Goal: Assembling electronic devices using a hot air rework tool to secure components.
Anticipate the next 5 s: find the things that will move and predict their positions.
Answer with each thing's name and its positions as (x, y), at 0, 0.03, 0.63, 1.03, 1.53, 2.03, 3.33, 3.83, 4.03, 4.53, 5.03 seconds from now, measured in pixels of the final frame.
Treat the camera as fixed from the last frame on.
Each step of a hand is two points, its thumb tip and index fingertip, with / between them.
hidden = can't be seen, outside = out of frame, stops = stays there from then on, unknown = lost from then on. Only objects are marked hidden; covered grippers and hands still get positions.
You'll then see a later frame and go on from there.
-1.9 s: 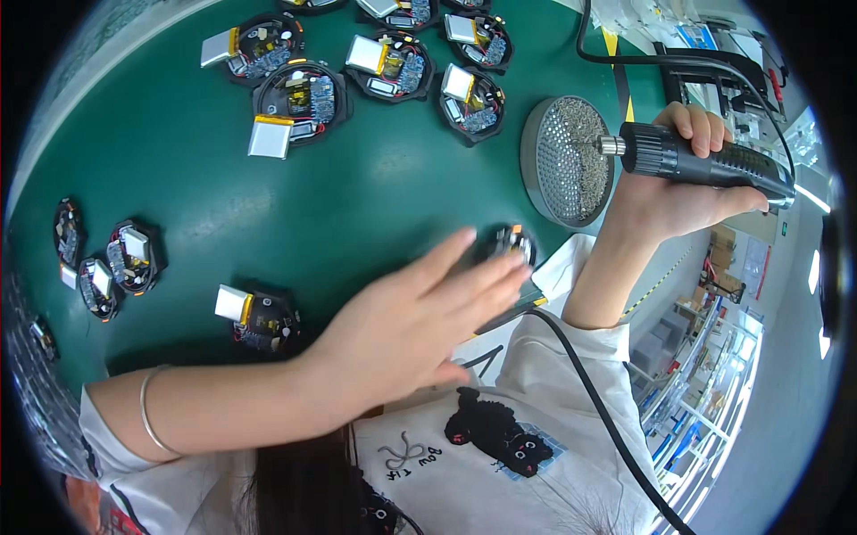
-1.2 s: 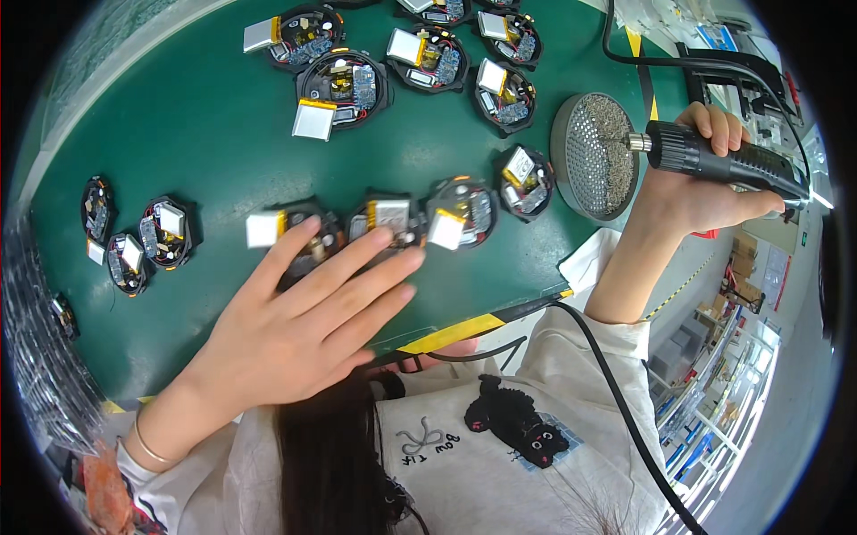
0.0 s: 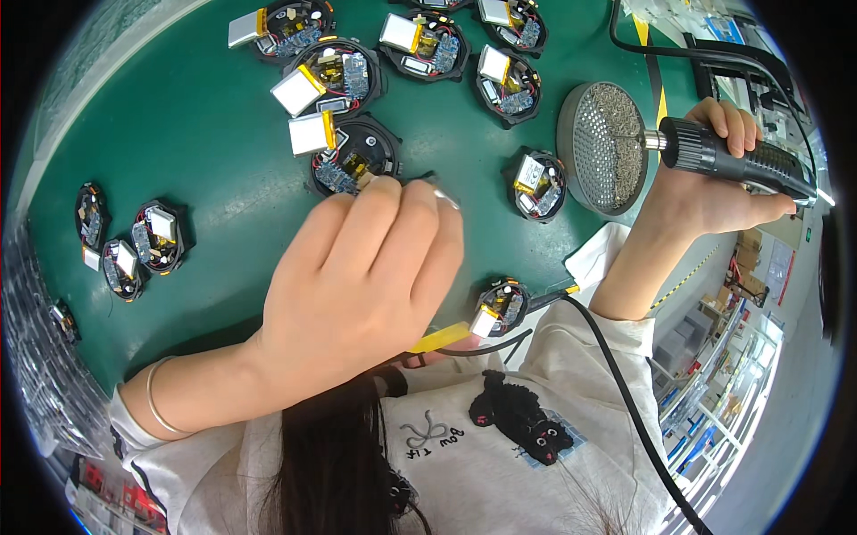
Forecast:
black corded electric screwdriver: (727, 158) (727, 157) (701, 181) (692, 194) (660, 209) (709, 200) (684, 233) (677, 242) (667, 252) (720, 185) (712, 168)
round black device with battery: (418, 198) (427, 198) (486, 197) (486, 193) (482, 204) (494, 201) (508, 187) (512, 187) (506, 184) (504, 181) (497, 181)
left hand: (407, 257)/(431, 207) (413, 258)/(439, 211) (458, 251)/(484, 196) (450, 249)/(481, 190) (428, 258)/(467, 198) (442, 250)/(483, 198) (466, 243)/(506, 190) (465, 247)/(505, 193) (459, 252)/(505, 197) (456, 227)/(487, 181) (453, 222)/(473, 182)
right hand: (792, 222)/(759, 148) (792, 222)/(760, 148) (770, 319)/(773, 166) (772, 305)/(753, 156) (741, 349)/(748, 174) (786, 337)/(786, 204) (747, 387)/(769, 219) (731, 403)/(766, 237) (710, 418)/(750, 261) (782, 326)/(775, 184) (774, 315)/(762, 162)

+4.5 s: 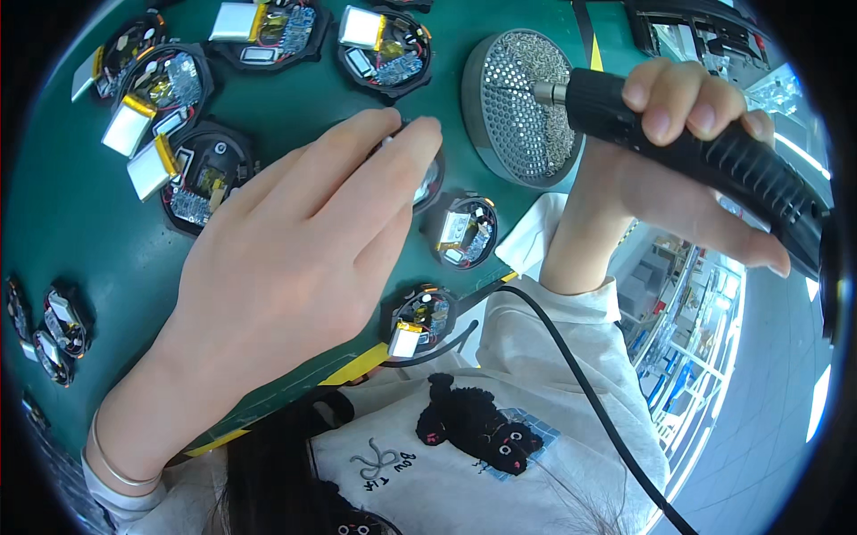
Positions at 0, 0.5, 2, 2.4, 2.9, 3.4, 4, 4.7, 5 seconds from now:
black corded electric screwdriver: (690, 140) (679, 121) (663, 216) (678, 116) (696, 124) (653, 151) (659, 170) (675, 206) (686, 193)
round black device with battery: (412, 171) (404, 175) (443, 182) (413, 168) (413, 162) (423, 155) (438, 161) (432, 170) (432, 161)
left hand: (367, 238)/(392, 175) (363, 231)/(373, 181) (404, 233)/(441, 162) (365, 219)/(411, 152) (368, 220)/(405, 153) (374, 212)/(406, 148) (390, 213)/(421, 153) (389, 229)/(412, 165) (394, 218)/(423, 156)
right hand: (771, 291)/(768, 140) (763, 281)/(753, 114) (744, 364)/(768, 217) (763, 248)/(746, 109) (779, 270)/(771, 123) (752, 315)/(748, 100) (744, 334)/(761, 139) unknown

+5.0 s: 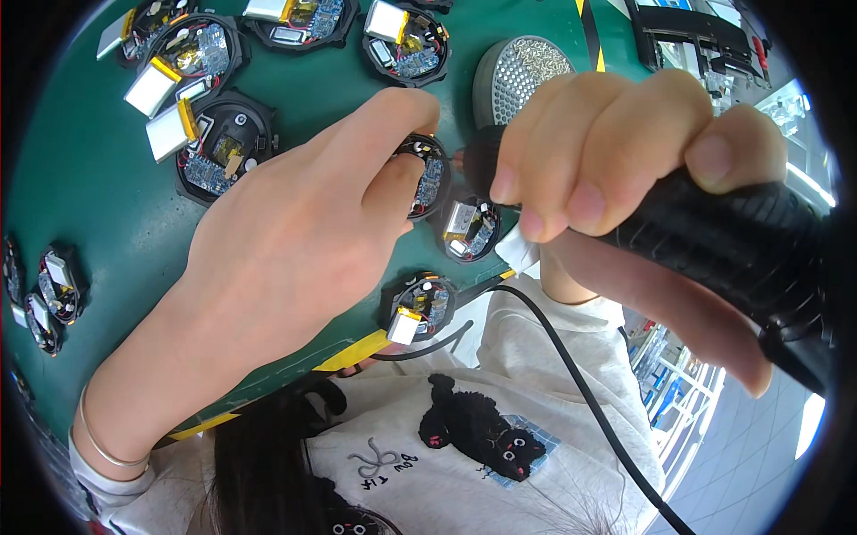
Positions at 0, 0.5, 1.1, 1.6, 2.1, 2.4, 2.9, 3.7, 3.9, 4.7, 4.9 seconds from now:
black corded electric screwdriver: (656, 221) (662, 220) (683, 114) (663, 91) (661, 85) (662, 104) (677, 183) (634, 220) (636, 224) (643, 235) (641, 237)
round black device with battery: (419, 175) (366, 172) (257, 173) (101, 304) hidden hidden hidden hidden hidden hidden hidden
round black device with battery: hidden hidden (241, 263) (241, 263) (274, 232) (376, 165) (400, 179) (418, 198) (421, 198) (408, 194) (405, 191)
round black device with battery: (60, 284) (60, 284) hidden hidden (142, 192) (154, 199) stops
round black device with battery: (43, 324) (43, 324) hidden hidden (90, 248) (124, 297) stops
right hand: (715, 404)/(769, 174) (711, 385)/(755, 183) (760, 233)/(752, 121) (753, 250)/(753, 81) (745, 242)/(740, 61) (742, 254)/(749, 83) (777, 350)/(793, 186) (722, 399)/(764, 224) unknown

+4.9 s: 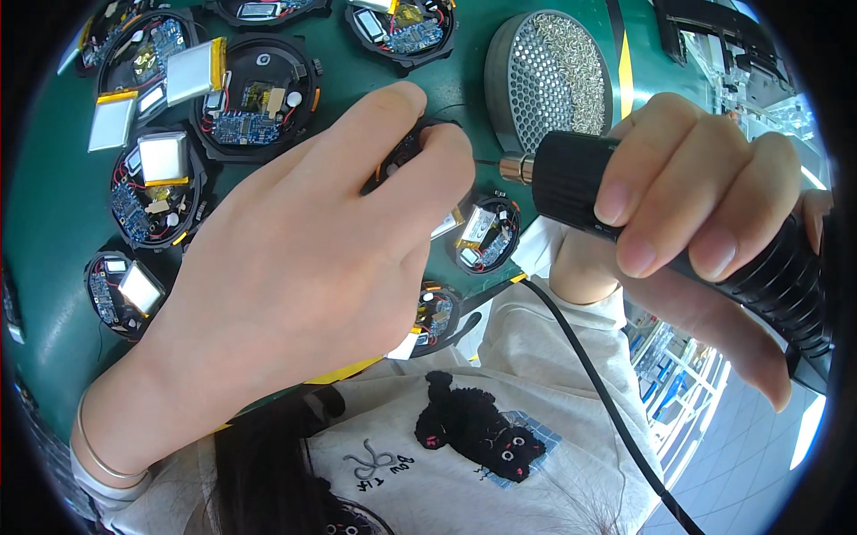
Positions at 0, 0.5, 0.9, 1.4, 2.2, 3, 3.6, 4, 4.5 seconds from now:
black corded electric screwdriver: (683, 221) (705, 185) (689, 160) (681, 152) (712, 109) (697, 155) (667, 286) (691, 236) (705, 143)
round black device with battery: (422, 160) (404, 142) (387, 133) (366, 122) (389, 121) (374, 125) (417, 166) (433, 168) (426, 176)

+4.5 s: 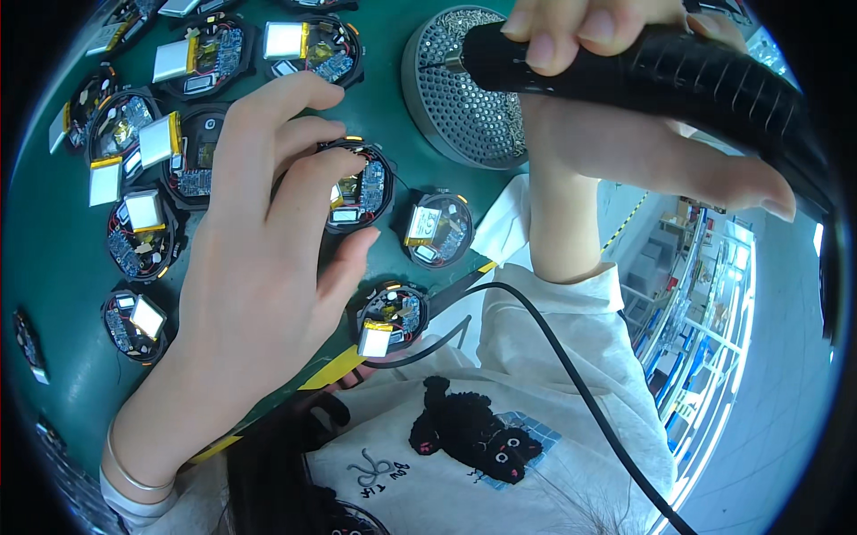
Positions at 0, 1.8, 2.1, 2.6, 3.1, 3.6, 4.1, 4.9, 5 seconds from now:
black corded electric screwdriver: (636, 70) (590, 193) (556, 136) (562, 136) (634, 54) (661, 46) (666, 59) (635, 105) (619, 104)
round black device with battery: (351, 185) (377, 171) (368, 171) (369, 172) (227, 268) (147, 345) stops
round black device with battery: (142, 231) (142, 231) (142, 231) (142, 231) (142, 231) (142, 231) (211, 323) (394, 155) (395, 158)
left hand: (341, 236)/(353, 172) (344, 236)/(355, 175) (347, 231)/(350, 172) (342, 234)/(345, 176) (366, 227)/(369, 171) (251, 323)/(246, 301) (245, 344)/(200, 326) (361, 223)/(391, 147) (359, 224)/(389, 148)

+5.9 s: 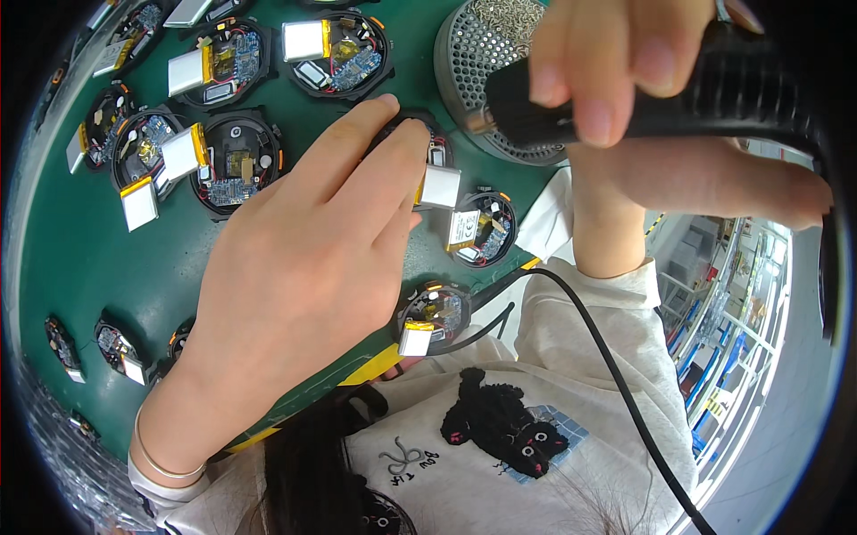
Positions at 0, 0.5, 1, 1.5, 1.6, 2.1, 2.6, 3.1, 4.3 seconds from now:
black corded electric screwdriver: (656, 94) (661, 61) (694, 104) (668, 128) (666, 131) (666, 168) (675, 90) (668, 100) (683, 207)
round black device with battery: (419, 155) (419, 156) (418, 158) (421, 154) (421, 154) (422, 150) (416, 174) (404, 173) (433, 148)
right hand: (781, 273)/(731, 82) (775, 276)/(719, 80) (808, 293)/(748, 118) unknown

